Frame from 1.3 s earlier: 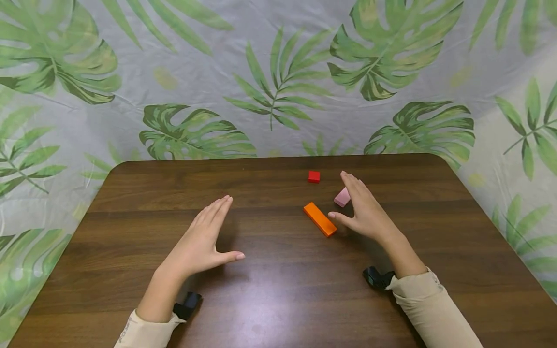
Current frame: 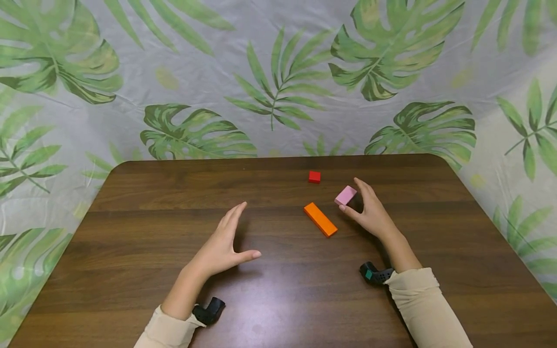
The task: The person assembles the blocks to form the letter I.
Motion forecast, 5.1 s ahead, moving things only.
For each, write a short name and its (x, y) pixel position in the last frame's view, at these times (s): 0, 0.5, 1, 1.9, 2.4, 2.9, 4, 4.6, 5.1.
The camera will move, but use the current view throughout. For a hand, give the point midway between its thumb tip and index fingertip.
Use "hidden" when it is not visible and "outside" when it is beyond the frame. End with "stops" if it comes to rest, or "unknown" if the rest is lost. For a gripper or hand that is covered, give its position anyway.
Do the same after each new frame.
left hand: (258, 226) (272, 226) (287, 226) (311, 224) (316, 221) stops

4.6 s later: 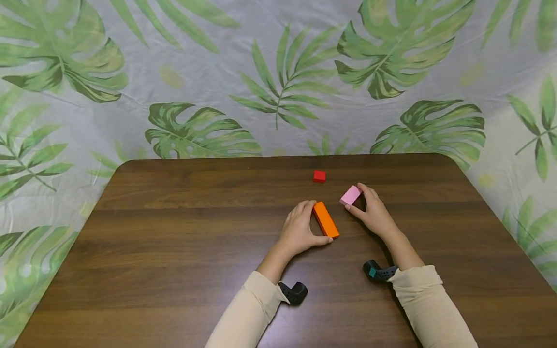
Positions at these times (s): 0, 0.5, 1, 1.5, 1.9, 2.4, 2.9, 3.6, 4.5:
long orange block: (326, 219) (323, 219) (319, 222) (308, 223) (301, 224) (293, 226) (289, 226) stops
left hand: (327, 218) (324, 218) (320, 220) (309, 221) (303, 222) (295, 223) (289, 225) stops

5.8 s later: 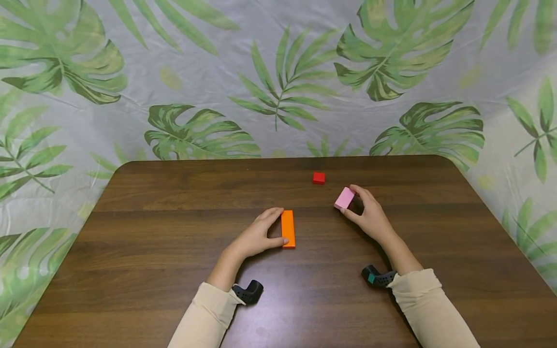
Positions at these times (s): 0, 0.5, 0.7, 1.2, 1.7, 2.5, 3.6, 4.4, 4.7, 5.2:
pink block: (345, 199) (336, 204) (332, 208) (325, 215) (319, 225) (310, 240) (294, 267) stops
right hand: (348, 198) (340, 204) (336, 207) (328, 215) (323, 224) (313, 240) (299, 267) (296, 272) (295, 271) (294, 267)

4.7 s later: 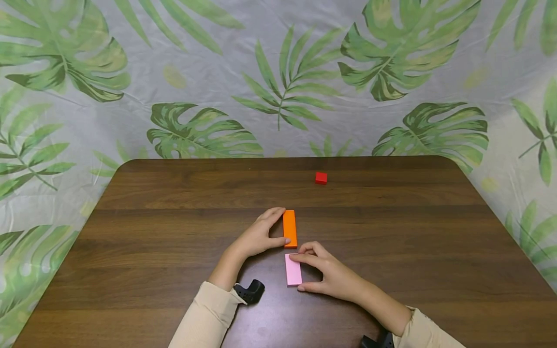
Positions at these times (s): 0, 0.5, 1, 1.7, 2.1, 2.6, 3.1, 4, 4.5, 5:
right hand: (297, 271) (296, 267) (295, 264) (296, 263) (297, 260) (298, 258) (298, 259) (298, 259) (303, 245) (309, 218)

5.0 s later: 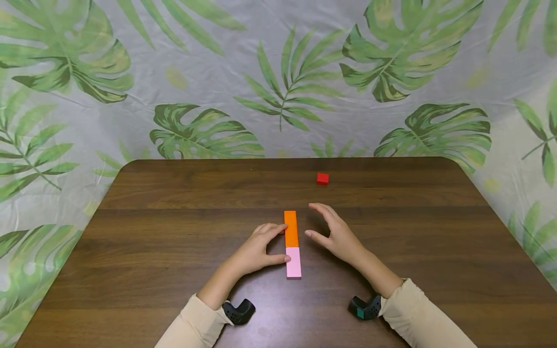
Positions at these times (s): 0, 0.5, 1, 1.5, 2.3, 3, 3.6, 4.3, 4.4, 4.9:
small red block: (323, 179) (323, 179) (323, 179) (323, 179) (321, 179) (315, 182) (302, 188) (291, 195) stops
right hand: (311, 219) (318, 197) (324, 184) (327, 179) (326, 179) (320, 182) (307, 188) (296, 195) stops

